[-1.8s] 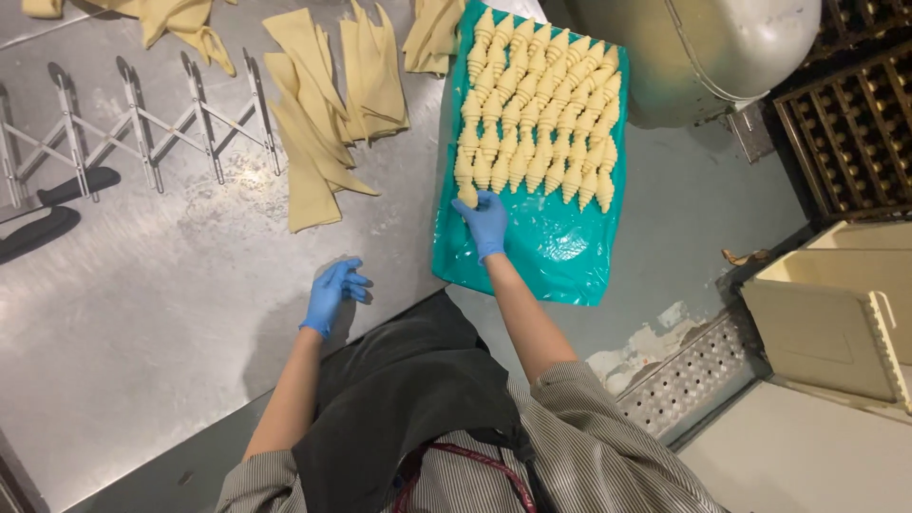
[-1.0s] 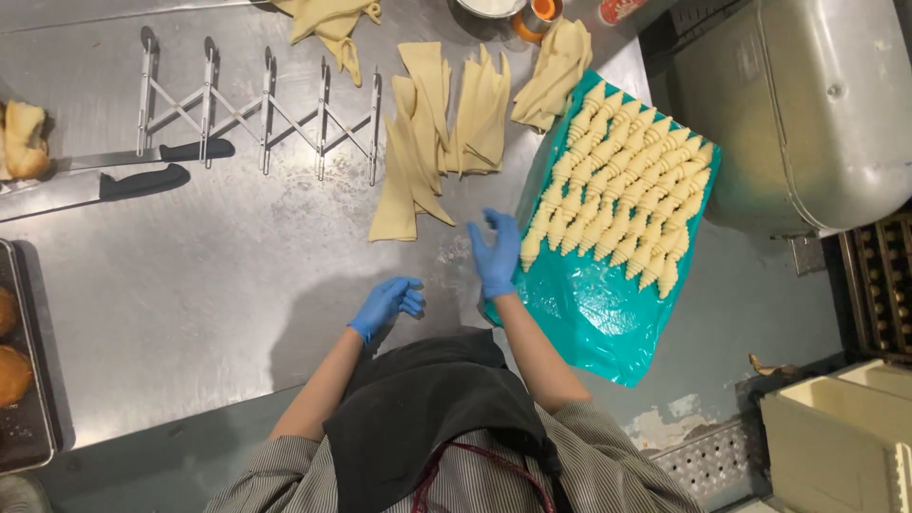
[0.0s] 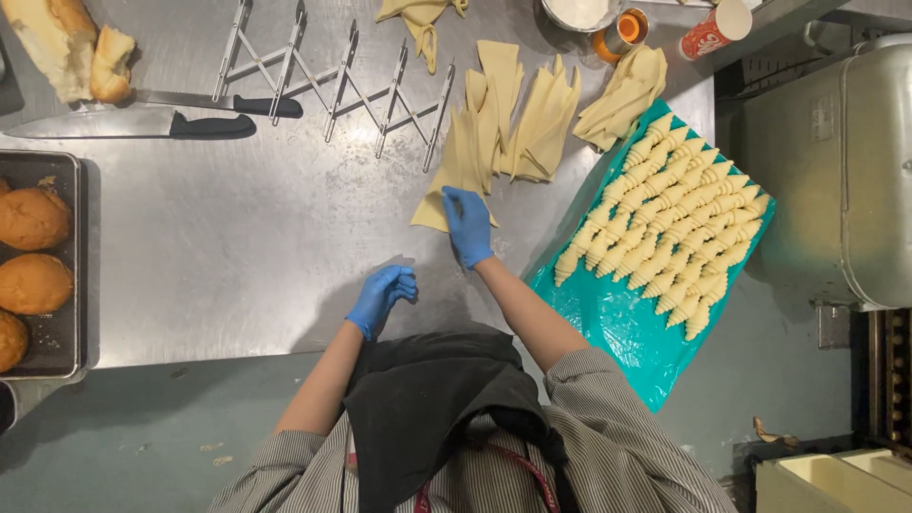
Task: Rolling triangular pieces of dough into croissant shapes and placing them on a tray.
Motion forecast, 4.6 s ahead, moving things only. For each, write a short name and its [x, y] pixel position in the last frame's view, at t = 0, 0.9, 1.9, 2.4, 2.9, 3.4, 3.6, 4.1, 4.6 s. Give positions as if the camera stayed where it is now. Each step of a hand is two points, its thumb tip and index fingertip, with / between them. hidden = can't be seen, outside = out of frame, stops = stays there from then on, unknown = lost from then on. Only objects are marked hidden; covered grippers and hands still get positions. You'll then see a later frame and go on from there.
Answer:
triangular croissant dough piece: [449, 185] [424, 278] [348, 305] [333, 281] [341, 278] [341, 262] [342, 260] [333, 265] [338, 267]
left hand: [397, 269]/[411, 273] [429, 292]/[443, 281] [361, 326]/[363, 316] [364, 329]/[369, 325] [382, 329]/[387, 325] [383, 310]/[385, 315] [383, 307]/[383, 313] [375, 310]/[385, 331] [354, 338]/[343, 322]
right hand: [446, 199]/[448, 191] [470, 258]/[459, 280] [309, 307]/[298, 299] [250, 218]/[251, 225] [238, 191]/[247, 198] [233, 162]/[236, 166] [233, 149]/[235, 155] [226, 160]/[219, 146] [369, 320]/[361, 308]

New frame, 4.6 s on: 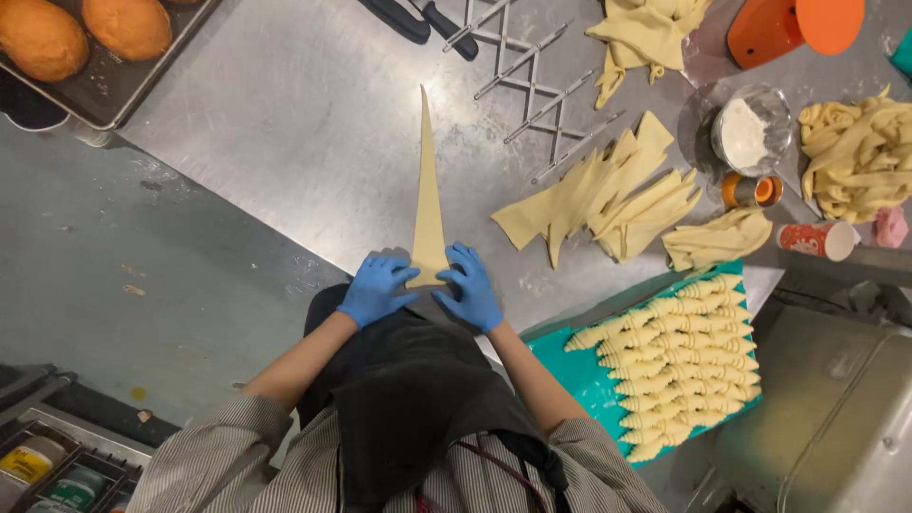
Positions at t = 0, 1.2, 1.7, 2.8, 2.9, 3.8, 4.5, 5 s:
triangular croissant dough piece: [429, 221] [432, 226] [428, 227] [432, 215] [430, 215] [435, 205] [434, 204] [459, 227]
left hand: [412, 293]/[412, 273] [405, 299]/[416, 282] [413, 304]/[421, 276] [427, 276]/[434, 240] [424, 282]/[436, 253] [435, 244]/[443, 228] [437, 238]/[447, 222] [455, 228]/[467, 213]
right hand: [438, 287]/[442, 274] [453, 289]/[453, 277] [438, 300]/[444, 270] [436, 269]/[439, 235] [438, 266]/[440, 234] [461, 247]/[470, 222] [466, 234]/[472, 211] [475, 229]/[474, 196]

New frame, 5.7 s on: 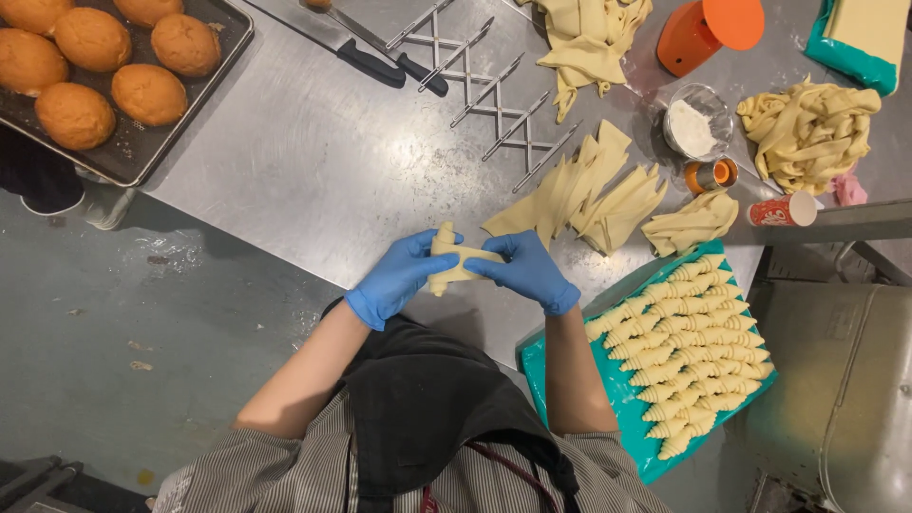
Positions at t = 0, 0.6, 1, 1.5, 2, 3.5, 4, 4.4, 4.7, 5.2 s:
triangular croissant dough piece: [445, 258] [439, 267] [440, 268] [441, 267] [439, 261] [444, 260] [445, 259] [453, 257] [487, 272] [580, 321]
left hand: [451, 262]/[460, 243] [446, 265]/[454, 250] [451, 273]/[460, 250] [452, 277]/[460, 249] [452, 270]/[456, 248] [452, 273]/[458, 248] [448, 265]/[456, 241] [449, 260]/[462, 243] [485, 262]/[509, 263] [497, 268]/[499, 295]
right hand: [471, 261]/[479, 270] [472, 271]/[479, 277] [479, 272]/[480, 275] [496, 280]/[492, 274] [495, 271]/[493, 268] [484, 266]/[481, 252] [482, 265]/[481, 255] [488, 266]/[485, 255] [514, 282]/[516, 271] [589, 324]/[586, 315]

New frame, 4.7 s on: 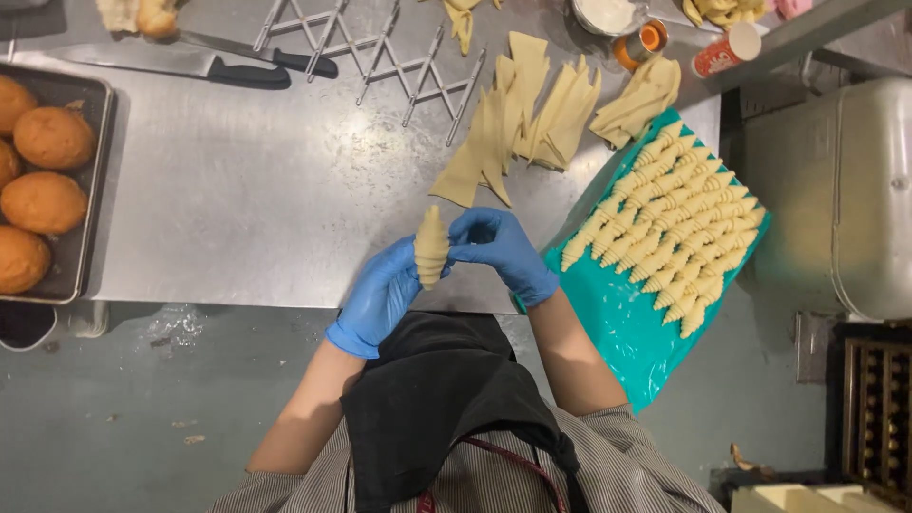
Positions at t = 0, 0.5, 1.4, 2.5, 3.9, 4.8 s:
triangular croissant dough piece: [430, 247] [561, 251] [595, 252] stops
triangular croissant dough piece: [460, 174] [460, 174] [460, 174] [467, 178] [395, 265] [373, 224]
left hand: [408, 245]/[437, 236] [453, 230]/[467, 256] [430, 246]/[438, 260] [416, 213]/[433, 224] [417, 295]/[416, 291] [418, 291]/[414, 294]
right hand: [453, 250]/[453, 238] [559, 256]/[556, 247] [510, 206]/[509, 208] [470, 187]/[471, 189] [376, 230]/[366, 229] [311, 109]/[311, 118]

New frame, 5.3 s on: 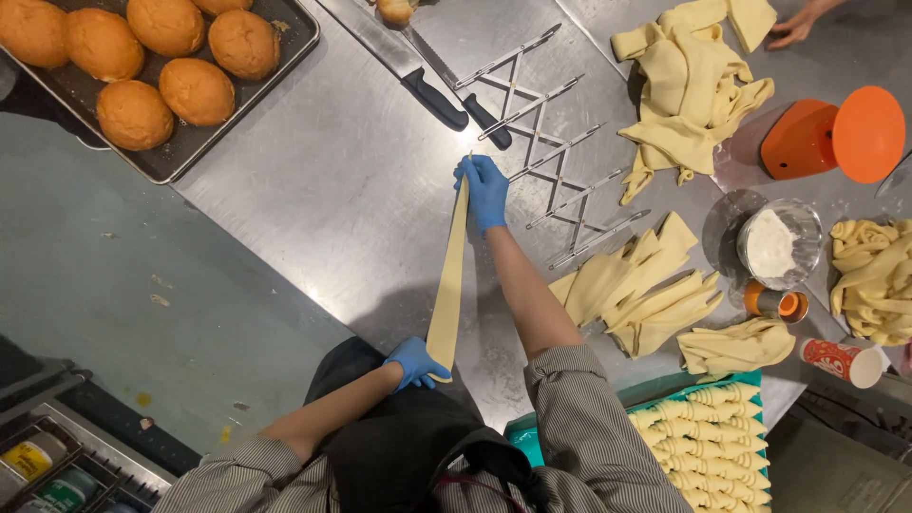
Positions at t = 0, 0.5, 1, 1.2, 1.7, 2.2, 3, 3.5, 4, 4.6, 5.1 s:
triangular croissant dough piece: [449, 299] [445, 298] [444, 320] [443, 320] [436, 335] [437, 336] [442, 325] [440, 325] [443, 318] [442, 321] [441, 308]
left hand: [447, 375]/[440, 368] [455, 364]/[427, 385] [420, 379]/[416, 359] [426, 379]/[428, 369] [416, 387]/[414, 374] [418, 379]/[421, 375] [414, 387]/[426, 376] [425, 385]/[433, 359] [433, 379]/[443, 348] [430, 375]/[447, 357] [439, 344]/[448, 324]
right hand: [464, 161]/[461, 161] [458, 165]/[471, 146] [441, 381]/[452, 363] [434, 381]/[440, 373] [442, 390]/[451, 380] [442, 385]/[448, 381] [435, 396]/[439, 370] [435, 377]/[446, 348] [436, 376]/[448, 348] [454, 353]/[460, 326] [473, 350]/[482, 327]

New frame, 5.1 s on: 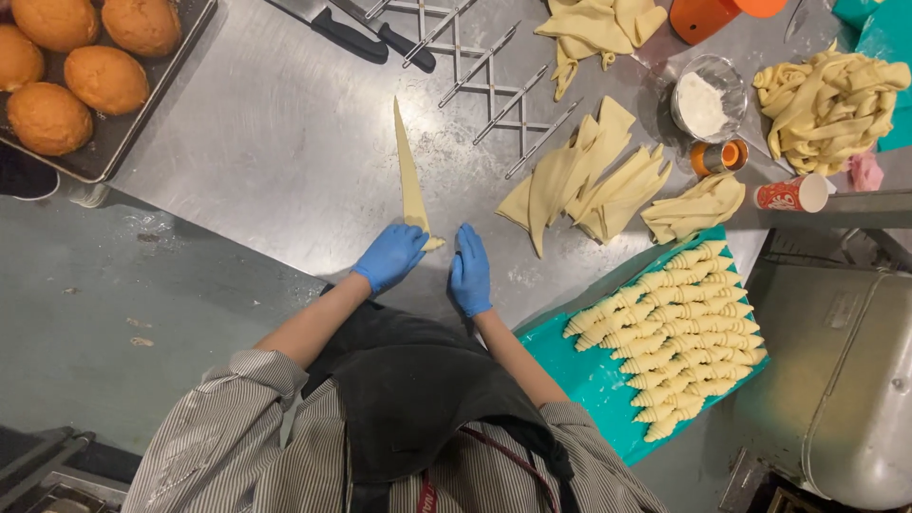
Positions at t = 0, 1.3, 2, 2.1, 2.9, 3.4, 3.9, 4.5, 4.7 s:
triangular croissant dough piece: [416, 217] [431, 261] [438, 277] [437, 277] [441, 273] [465, 273] [511, 280] [530, 274] [538, 276]
left hand: [423, 256]/[427, 235] [424, 257]/[436, 242] [438, 278]/[449, 258] [446, 287]/[456, 259] [446, 276]/[455, 251] [475, 287]/[484, 260] [517, 290]/[524, 266] [535, 288]/[540, 264] [542, 293]/[546, 269]
right hand: [458, 255]/[460, 230] [454, 274]/[465, 277] [465, 288]/[469, 286] [463, 288]/[469, 286] [484, 286]/[481, 282] [492, 283]/[489, 276] [541, 299]/[542, 287] [563, 296]/[564, 283] [556, 290]/[559, 278]

